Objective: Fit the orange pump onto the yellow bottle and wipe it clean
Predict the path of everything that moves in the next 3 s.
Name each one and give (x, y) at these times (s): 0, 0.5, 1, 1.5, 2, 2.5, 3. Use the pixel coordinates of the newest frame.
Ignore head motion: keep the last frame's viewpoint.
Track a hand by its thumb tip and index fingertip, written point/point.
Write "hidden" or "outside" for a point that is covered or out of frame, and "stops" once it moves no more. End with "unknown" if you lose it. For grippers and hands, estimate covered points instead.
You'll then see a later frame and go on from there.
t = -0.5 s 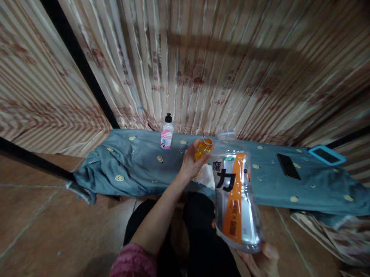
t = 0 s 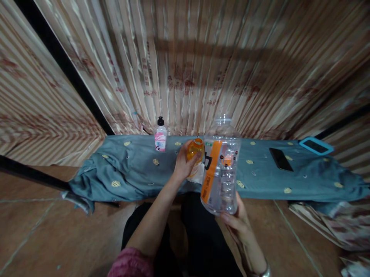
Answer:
clear plastic bottle with orange label: (221, 168) (219, 166) (202, 171) (183, 173) (184, 175) (233, 181) (243, 179)
yellow bottle: (195, 152) (193, 158) (198, 158) (205, 158) stops
left hand: (199, 152)/(195, 142) (195, 150)/(188, 138) (209, 203)/(197, 172) (205, 208)/(186, 176) (205, 207)/(187, 177) (259, 224)/(227, 183) (244, 202)/(231, 178)
right hand: (221, 214)/(224, 183) (212, 212)/(223, 179) (196, 215)/(217, 180) (180, 220)/(203, 176) (203, 222)/(201, 180) (244, 214)/(234, 201) (259, 211)/(249, 193)

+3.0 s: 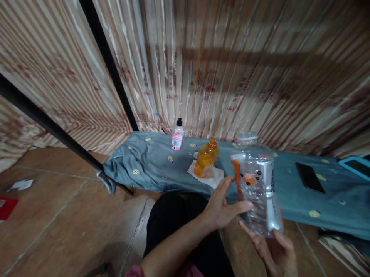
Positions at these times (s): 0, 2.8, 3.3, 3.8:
clear plastic bottle with orange label: (256, 186) (262, 194) (264, 195) (266, 195)
yellow bottle: (206, 159) (213, 151) stops
left hand: (252, 204)/(242, 180) (219, 154)/(216, 143) stops
right hand: (270, 221)/(261, 201) (297, 217)/(278, 197) unknown

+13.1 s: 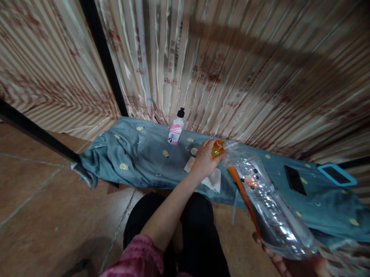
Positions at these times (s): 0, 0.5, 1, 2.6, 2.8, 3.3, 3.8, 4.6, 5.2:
clear plastic bottle with orange label: hidden (250, 196) (263, 196) (161, 145) (161, 146) (159, 146) stops
yellow bottle: (216, 151) (214, 150) (211, 156) (207, 159) (207, 159) (207, 159) (207, 159) (212, 155) (213, 155)
orange pump with white tube: (235, 205) (235, 205) (235, 205) (235, 205) (235, 205) (235, 205) (244, 179) (285, 159) outside
left hand: (224, 154)/(222, 142) (223, 154)/(220, 143) (220, 148)/(218, 140) (172, 152)/(159, 144) (169, 152)/(158, 143) (168, 156)/(154, 146) unknown

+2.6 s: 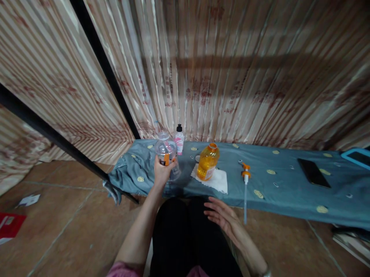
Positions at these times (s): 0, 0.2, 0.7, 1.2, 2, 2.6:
orange pump with white tube: (246, 178) (246, 178) (246, 178) (244, 176) (267, 153) (274, 109)
right hand: (218, 206)/(211, 199) (233, 208)/(226, 201) (244, 184)/(244, 183) (242, 171)/(245, 172) (273, 149)/(269, 151) (274, 110)/(277, 109)

